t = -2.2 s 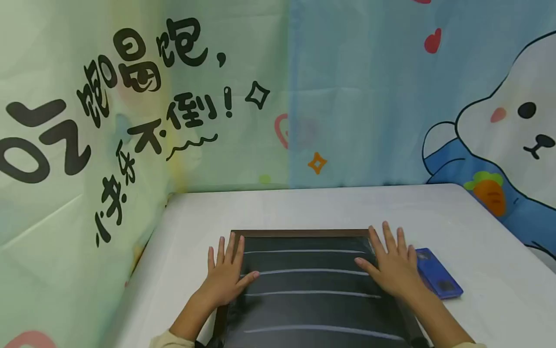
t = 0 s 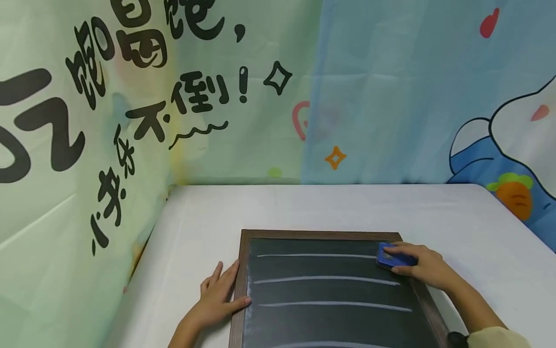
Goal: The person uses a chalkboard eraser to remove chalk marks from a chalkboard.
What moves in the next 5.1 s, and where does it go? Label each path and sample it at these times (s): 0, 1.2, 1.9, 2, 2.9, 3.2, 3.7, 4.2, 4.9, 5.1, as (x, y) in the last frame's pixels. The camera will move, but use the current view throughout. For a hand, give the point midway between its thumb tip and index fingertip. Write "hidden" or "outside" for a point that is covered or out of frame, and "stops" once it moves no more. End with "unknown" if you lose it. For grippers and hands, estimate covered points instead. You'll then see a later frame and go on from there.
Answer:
blue chalkboard eraser: (397, 257) (366, 255) (341, 254) (335, 255) (290, 254) (280, 254) (269, 254) (270, 255) (358, 254) (378, 255)
right hand: (397, 253) (369, 251) (345, 251) (339, 251) (299, 252) (289, 253) (278, 253) (282, 253) (362, 249) (379, 250)

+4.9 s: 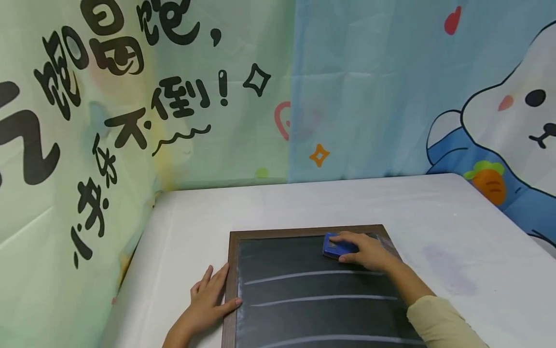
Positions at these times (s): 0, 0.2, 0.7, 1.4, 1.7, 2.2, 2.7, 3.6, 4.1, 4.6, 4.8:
blue chalkboard eraser: (342, 247) (360, 247) (361, 250) (370, 270) (369, 269) (343, 271) (321, 271) (271, 276) (254, 279) (277, 276) (302, 274)
right hand: (347, 243) (363, 242) (366, 245) (374, 264) (372, 261) (348, 265) (328, 266) (282, 271) (265, 276) (289, 273) (314, 271)

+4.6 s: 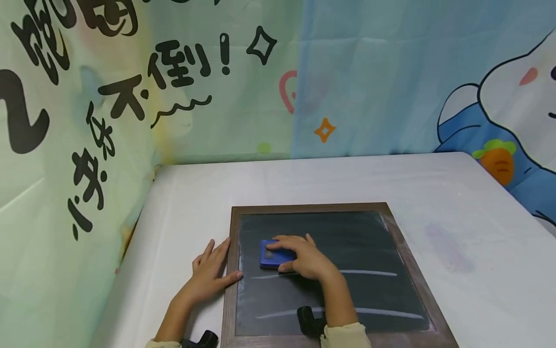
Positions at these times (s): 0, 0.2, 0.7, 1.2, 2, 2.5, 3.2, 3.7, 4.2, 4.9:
blue chalkboard eraser: (280, 254) (305, 253) (369, 251) (373, 253) (365, 265) (318, 265) (270, 272) (258, 276) (289, 276) (381, 274)
right hand: (292, 251) (317, 250) (372, 246) (379, 250) (369, 261) (326, 262) (282, 268) (271, 275) (302, 272) (384, 270)

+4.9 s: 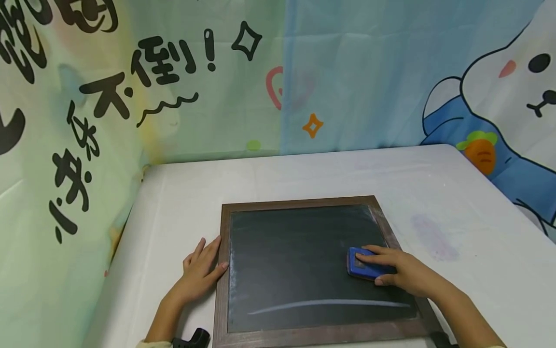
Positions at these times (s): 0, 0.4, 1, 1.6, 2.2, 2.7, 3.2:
blue chalkboard eraser: (370, 265) (375, 276) (378, 293) (325, 293) (248, 309) (263, 308) (365, 302)
right hand: (373, 261) (379, 273) (379, 290) (327, 291) (257, 305) (273, 305) (371, 299)

